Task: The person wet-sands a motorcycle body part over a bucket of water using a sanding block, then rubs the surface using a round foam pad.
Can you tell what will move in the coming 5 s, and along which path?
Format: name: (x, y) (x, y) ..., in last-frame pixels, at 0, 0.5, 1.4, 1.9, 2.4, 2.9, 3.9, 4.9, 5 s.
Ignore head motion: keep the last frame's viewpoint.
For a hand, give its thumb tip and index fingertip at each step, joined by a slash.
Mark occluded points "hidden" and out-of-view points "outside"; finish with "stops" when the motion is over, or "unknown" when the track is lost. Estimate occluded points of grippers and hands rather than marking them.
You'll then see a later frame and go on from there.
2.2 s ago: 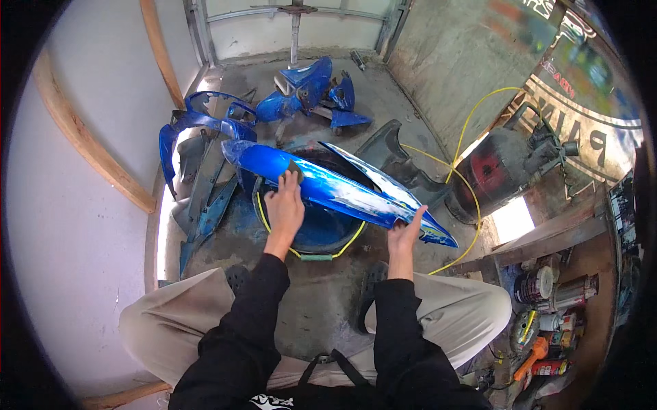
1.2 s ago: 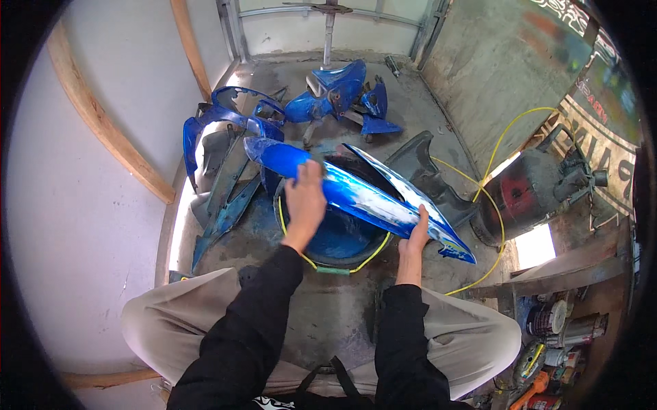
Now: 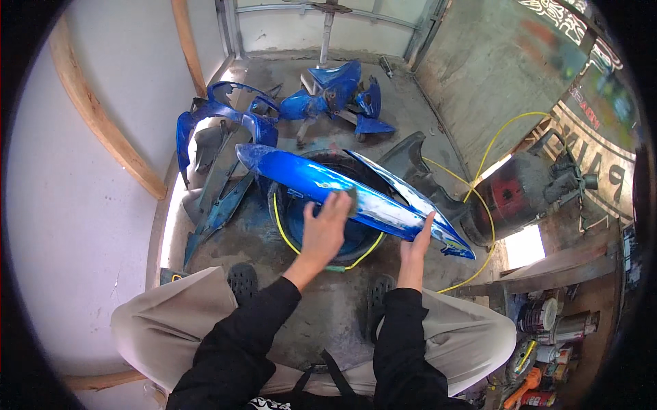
dark rectangular sanding block: (351, 200) (362, 206) (312, 187) (314, 191) (313, 194) (313, 190) (370, 233) (363, 230) (357, 227)
left hand: (340, 218)/(345, 194) (349, 223)/(356, 202) (305, 183)/(309, 178) (316, 192)/(314, 179) (314, 195)/(312, 184) (313, 192)/(310, 185) (364, 233)/(370, 225) (349, 222)/(361, 213) (345, 220)/(357, 211)
right hand: (432, 209)/(421, 205) (422, 207)/(411, 204) (418, 206)/(411, 203) stops

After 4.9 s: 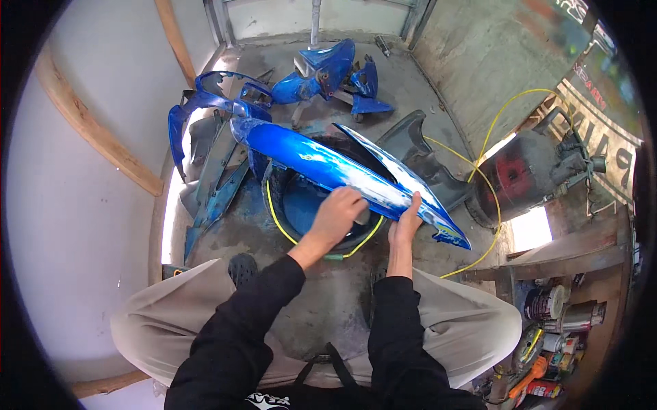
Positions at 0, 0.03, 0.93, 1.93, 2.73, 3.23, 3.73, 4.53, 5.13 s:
dark rectangular sanding block: (361, 214) (355, 211) (362, 214) (362, 215) (326, 194) (292, 167) (270, 158) (299, 144) (290, 150)
left hand: (347, 207)/(359, 197) (342, 205)/(355, 194) (349, 209)/(360, 200) (353, 208)/(362, 201) (322, 197)/(334, 186) (295, 163)/(298, 157) (265, 154)/(276, 151) (311, 162)/(301, 141) (307, 163)/(293, 144)
right hand: (418, 189)/(414, 186) (418, 189)/(415, 186) (419, 190)/(418, 187) (418, 190)/(413, 188) (420, 190)/(416, 187) (414, 193)/(401, 212) (395, 112)/(401, 130) (389, 193)/(411, 161) (386, 191)/(407, 159)

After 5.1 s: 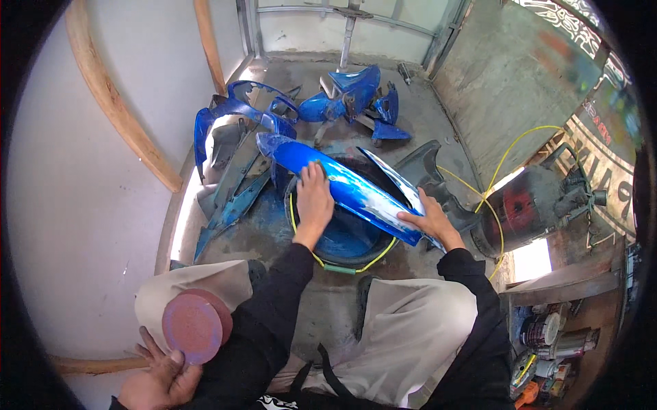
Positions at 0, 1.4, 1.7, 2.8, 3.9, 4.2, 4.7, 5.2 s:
dark rectangular sanding block: (317, 167) hidden (330, 165) (349, 170) (324, 169) (323, 169) (317, 170) (318, 166)
left hand: (332, 181)/(321, 162) (349, 191)/(344, 171) (338, 177)/(332, 160) (347, 186)/(342, 164) (339, 185)/(334, 163) stops

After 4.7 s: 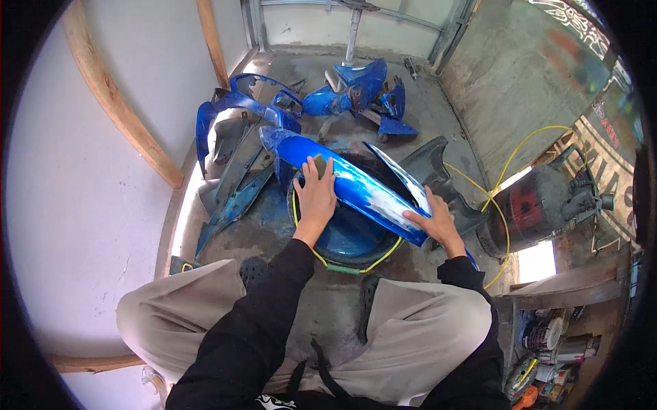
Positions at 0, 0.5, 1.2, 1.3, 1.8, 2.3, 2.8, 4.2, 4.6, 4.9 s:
dark rectangular sanding block: (320, 165) (322, 161) (342, 178) (319, 161) (317, 161) (337, 164) (359, 185) (370, 180) (343, 169) (327, 163)
left hand: (337, 180)/(334, 159) (340, 176)/(337, 156) (351, 189)/(350, 167) (336, 174)/(333, 154) (339, 175)/(337, 154) (347, 182)/(348, 160) (363, 203)/(367, 178) (365, 200)/(365, 176) (353, 188)/(344, 168) (336, 180)/(325, 160)

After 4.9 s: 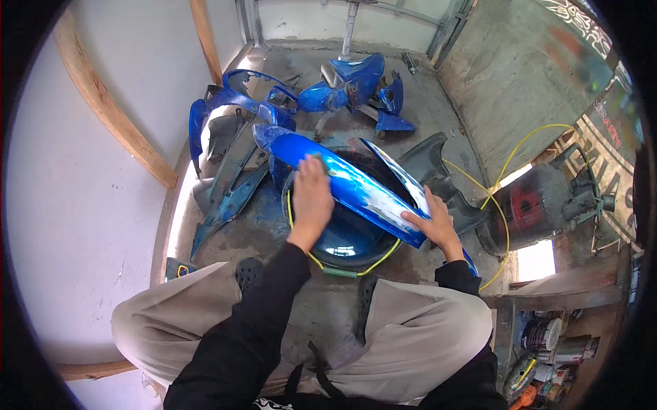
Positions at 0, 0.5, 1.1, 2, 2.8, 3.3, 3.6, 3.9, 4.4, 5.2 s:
dark rectangular sanding block: (319, 162) (321, 163) (340, 180) (335, 174) (338, 219) (343, 224) (345, 227) (347, 229) (301, 194) (280, 242)
left hand: (329, 179)/(317, 159) (331, 179)/(321, 159) (349, 197)/(337, 175) (341, 190)/(333, 168) (336, 207)/(339, 207) (331, 222)/(331, 218) (334, 221)/(331, 217) (341, 225)/(349, 223) (296, 193)/(300, 183) (289, 267)/(290, 249)

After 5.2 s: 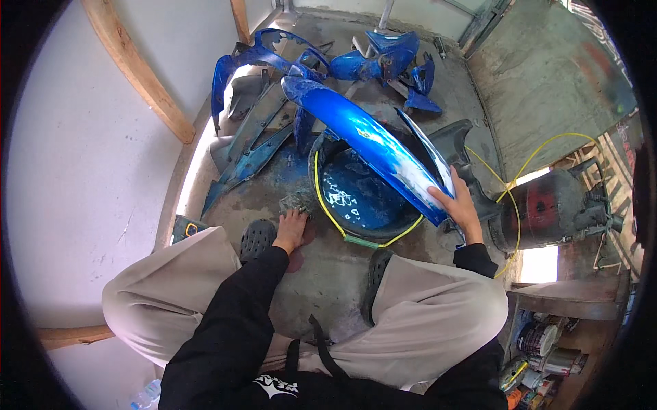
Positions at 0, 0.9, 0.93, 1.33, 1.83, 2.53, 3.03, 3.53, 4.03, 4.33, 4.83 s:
long blue and white motorcycle side panel: (390, 156) (389, 161) (387, 160) (393, 159) (393, 166) stops
round red and white pad: (306, 233) (333, 137) (334, 135) (403, 161) (391, 151) (359, 120) (382, 140) (402, 153) (377, 145) (370, 148) (348, 128)
left hand: (301, 233)/(304, 214) (328, 134)/(330, 128) (333, 132)/(336, 124) (385, 169)/(393, 144) (382, 166)/(387, 140) (366, 136)/(367, 116) (379, 157)/(383, 135) (389, 159)/(396, 137) (375, 159)/(374, 141) (372, 170)/(368, 159) (337, 124)/(334, 121)
right hand: (430, 187)/(453, 165) (433, 194)/(450, 162) (432, 193)/(447, 161) (419, 201)/(430, 165) (427, 206)/(435, 176) (430, 207)/(437, 183) stops

